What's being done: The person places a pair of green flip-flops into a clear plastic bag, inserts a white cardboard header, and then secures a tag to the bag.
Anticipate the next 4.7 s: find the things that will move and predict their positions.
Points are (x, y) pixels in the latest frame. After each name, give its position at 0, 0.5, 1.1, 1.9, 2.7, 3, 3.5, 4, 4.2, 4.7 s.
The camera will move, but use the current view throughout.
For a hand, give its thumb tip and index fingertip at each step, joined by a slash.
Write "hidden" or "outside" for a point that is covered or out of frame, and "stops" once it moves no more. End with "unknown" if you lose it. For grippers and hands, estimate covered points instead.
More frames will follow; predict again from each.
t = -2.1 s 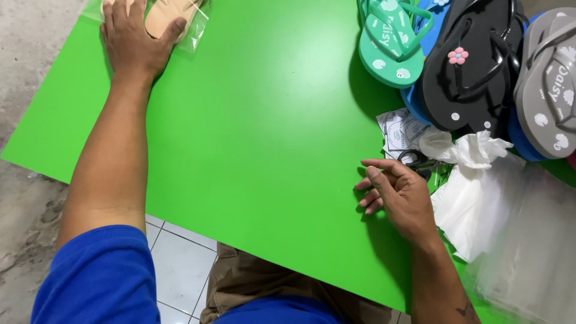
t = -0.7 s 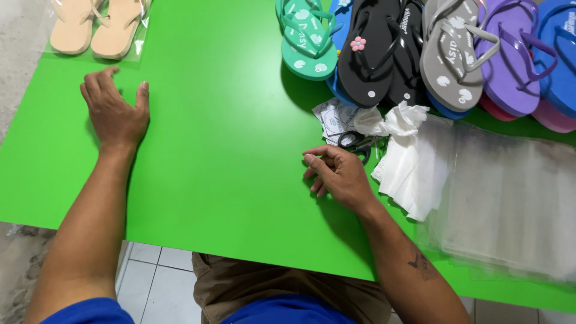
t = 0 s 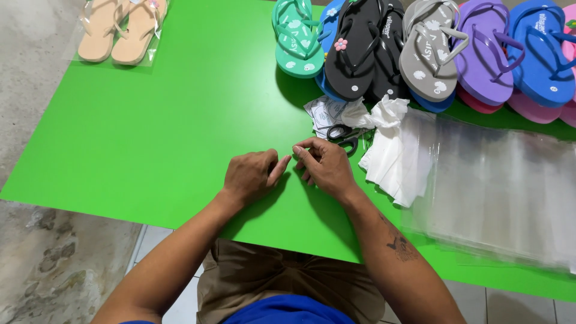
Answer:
green Daisy flip-flop (right foot): (297, 36) (297, 36) (297, 36) (268, 64) (247, 100) (247, 109) (238, 107) (282, 108) (282, 106) (312, 158)
green Daisy flip-flop (left foot): hidden hidden (287, 37) (241, 45) (226, 72) (234, 75) (205, 66) (224, 78) (227, 80) (223, 91)
left hand: (289, 159)/(269, 168) (260, 45)/(257, 58) (283, 21)/(267, 12) (239, 52)/(239, 63) (216, 81)/(222, 96) (227, 86)/(227, 97) (200, 85)/(191, 86) (220, 87)/(191, 72) (214, 85)/(206, 76) (208, 85)/(205, 77)
right hand: (296, 149)/(294, 150) (293, 152)/(293, 153) (290, 152)/(292, 155) (291, 154)/(293, 157) (275, 153)/(301, 159) (276, 163)/(289, 161) (282, 150)/(291, 140) (311, 128)/(330, 114) (305, 131)/(321, 116) (343, 120)/(338, 115)

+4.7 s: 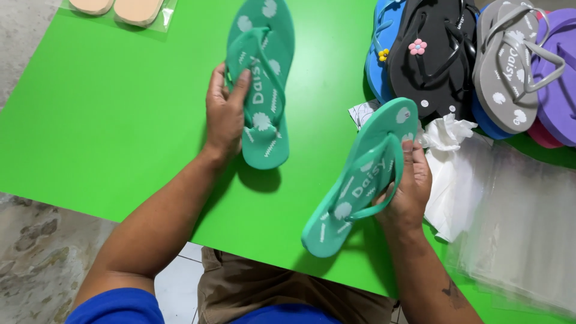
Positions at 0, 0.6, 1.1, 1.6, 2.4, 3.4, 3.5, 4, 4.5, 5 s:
green Daisy flip-flop (right foot): (362, 178) (353, 169) (351, 163) (363, 157) (424, 166) (385, 166) (377, 163) (353, 163) (335, 164) (328, 162)
green Daisy flip-flop (left foot): (262, 81) (311, 126) (305, 122) (284, 107) (267, 106) (300, 112) (299, 119) (270, 118) (278, 150) (275, 159)
left hand: (247, 73)/(242, 61) (329, 156)/(313, 129) (323, 147)/(301, 121) (265, 100)/(280, 120) (246, 130)/(296, 127) (288, 99)/(286, 112) (296, 106)/(284, 102) (257, 103)/(238, 70) (272, 130)/(248, 131) (278, 157)/(275, 90)
right hand: (410, 142)/(398, 132) (392, 138)/(391, 138) (347, 164)/(371, 132) (388, 144)/(367, 145) (382, 158)/(378, 179) (375, 158)/(356, 145) (378, 150)/(363, 140) (379, 160)/(374, 144) (351, 163)/(376, 135) (327, 173)/(367, 130)

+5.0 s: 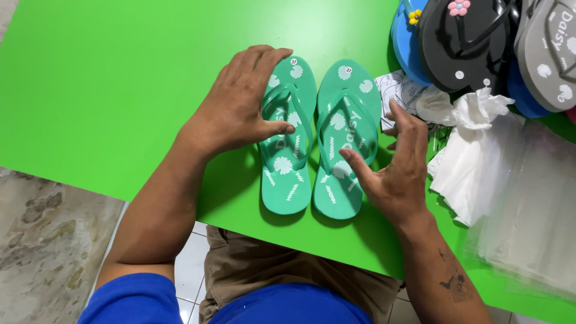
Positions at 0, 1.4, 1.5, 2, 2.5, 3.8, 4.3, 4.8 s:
left hand: (291, 132)/(290, 54) (272, 60)/(295, 45) (254, 53)/(277, 38) (253, 50)/(278, 49) (255, 53)/(278, 51) (287, 85)/(296, 81) (280, 113)/(286, 112) (300, 130)/(302, 116)
right hand: (345, 150)/(394, 103) (418, 128)/(425, 116) (487, 119)/(485, 117) (435, 136)/(446, 138) (459, 124)/(459, 130) (390, 135)/(388, 138) (378, 160)/(382, 164) (362, 174)/(366, 175)

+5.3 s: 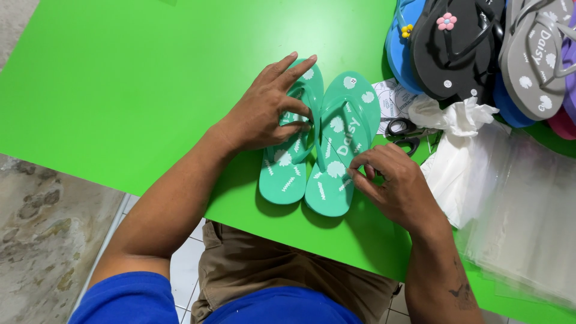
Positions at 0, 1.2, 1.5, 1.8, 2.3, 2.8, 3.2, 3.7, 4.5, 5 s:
left hand: (304, 131)/(310, 122) (291, 119)/(283, 113) (294, 117)/(288, 115) (306, 105)/(302, 96) (326, 126)/(332, 125) (332, 131)/(337, 128) (330, 123)/(344, 114) (331, 119)/(336, 113) (332, 120)/(336, 120) (332, 122)/(337, 121)
right hand: (350, 174)/(353, 173) (328, 170)/(340, 163) (334, 163)/(341, 161) (359, 133)/(357, 130) (355, 134)/(354, 128) (336, 138)/(351, 119) (362, 124)/(365, 124) (346, 126)/(350, 125) (342, 127)/(346, 127) (342, 127)/(346, 129)

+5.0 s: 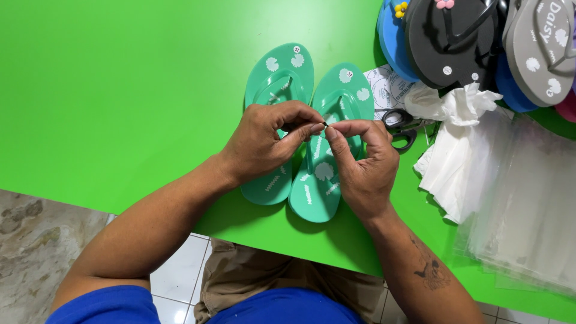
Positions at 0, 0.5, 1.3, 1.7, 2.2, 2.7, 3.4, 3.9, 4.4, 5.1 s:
green Daisy flip-flop (right foot): (328, 143) (328, 143) (328, 143) (328, 143) (328, 143) (328, 143) (328, 143) (328, 143) (309, 132) (329, 18)
green Daisy flip-flop (left foot): (275, 123) (275, 123) (275, 123) (275, 123) (275, 123) (275, 123) (275, 123) (275, 123) (251, 116) (263, 11)
left hand: (318, 123)/(324, 121) (318, 122)/(324, 121) (321, 125)/(328, 121) (321, 122)/(328, 118) (318, 122)/(321, 122) (319, 118)/(320, 118) (316, 120)/(319, 120) (320, 126)/(324, 119) (278, 108)/(280, 74) outside
right hand: (330, 127)/(335, 128) (330, 127)/(335, 128) (329, 129)/(336, 127) (330, 130)/(345, 128) (325, 125)/(342, 134) (324, 125)/(326, 123) (322, 125)/(325, 127) (322, 126)/(329, 120) (408, 191)/(414, 187) (471, 226)/(506, 220)

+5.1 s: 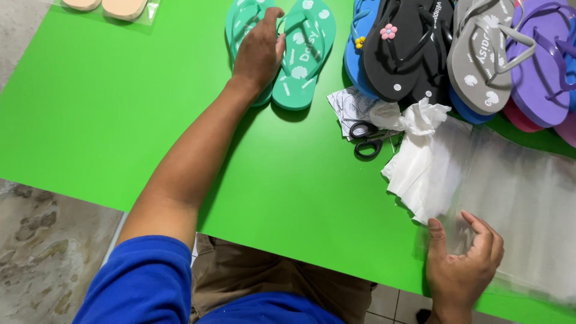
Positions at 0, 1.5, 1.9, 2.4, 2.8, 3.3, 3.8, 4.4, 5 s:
green Daisy flip-flop (left foot): (249, 45) (255, 30) stops
clear plastic bag with white header: (513, 216) (525, 215) (505, 218) (504, 212) (511, 208) (489, 217) (395, 210) (399, 196) (243, 168)
left hand: (282, 36)/(281, 16) (280, 100)/(280, 85) (310, 154)/(315, 144) (309, 157)/(316, 151) (311, 159)/(317, 151) (315, 164)/(319, 158) (331, 182)/(320, 171) (285, 143)/(289, 147) (160, 118)/(145, 143)
right hand: (433, 222)/(466, 217) (512, 245)/(523, 259) (464, 233)/(471, 235) (484, 225)/(485, 213) (499, 221)/(505, 235) (451, 212)/(459, 213) (453, 220)/(506, 233) (477, 221)/(479, 247) (319, 172)/(336, 190)

